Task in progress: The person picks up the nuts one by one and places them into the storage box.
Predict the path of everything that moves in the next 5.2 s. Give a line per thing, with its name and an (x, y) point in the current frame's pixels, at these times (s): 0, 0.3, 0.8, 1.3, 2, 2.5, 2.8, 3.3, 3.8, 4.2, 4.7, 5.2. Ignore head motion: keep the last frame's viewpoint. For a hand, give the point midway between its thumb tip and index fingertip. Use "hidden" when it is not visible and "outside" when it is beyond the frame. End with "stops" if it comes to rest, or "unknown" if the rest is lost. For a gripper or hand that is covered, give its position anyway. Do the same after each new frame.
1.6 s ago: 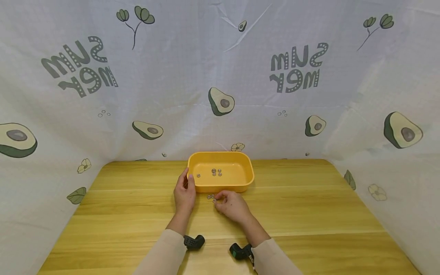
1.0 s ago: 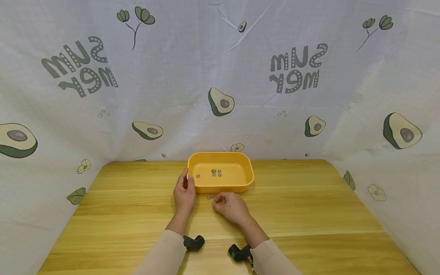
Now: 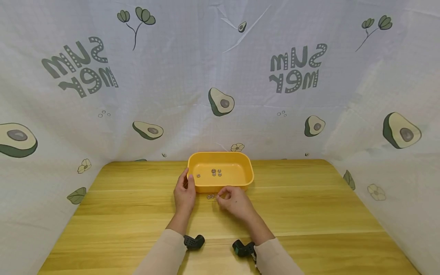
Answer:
small silver nut: (217, 197) (217, 193) (217, 183) (213, 170) (208, 169) (205, 174) stops
right hand: (225, 200) (226, 197) (224, 187) (222, 171) (214, 170) (213, 173) (213, 174) (214, 166) (217, 177) (221, 192) (223, 199) (224, 200)

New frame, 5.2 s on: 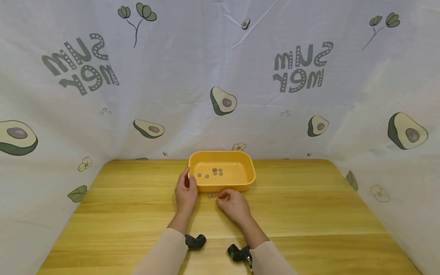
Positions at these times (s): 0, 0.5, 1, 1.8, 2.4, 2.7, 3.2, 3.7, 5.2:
small silver nut: (218, 197) (218, 198) (218, 197) (216, 174) (210, 166) (209, 169) (213, 178) stops
right hand: (226, 201) (226, 202) (225, 201) (224, 178) (217, 167) (216, 169) (218, 165) (219, 172) (221, 205)

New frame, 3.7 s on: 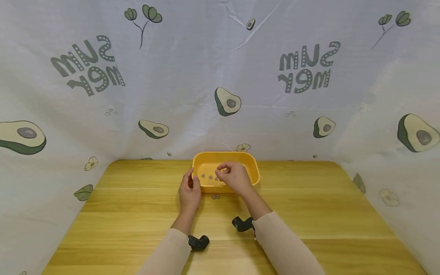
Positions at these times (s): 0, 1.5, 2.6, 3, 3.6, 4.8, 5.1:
small silver nut: (217, 196) (217, 200) (217, 180) (215, 167) (212, 166) (212, 172) (212, 172)
right hand: (223, 173) (224, 206) (226, 185) (223, 169) (219, 167) (221, 176) (221, 197)

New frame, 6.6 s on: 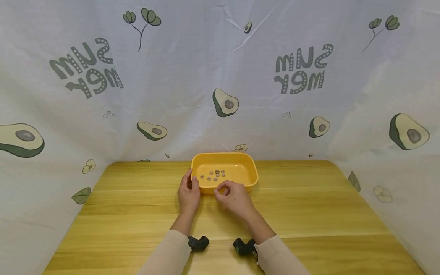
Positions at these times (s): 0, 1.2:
small silver nut: (215, 191) (212, 172)
right hand: (223, 194) (220, 174)

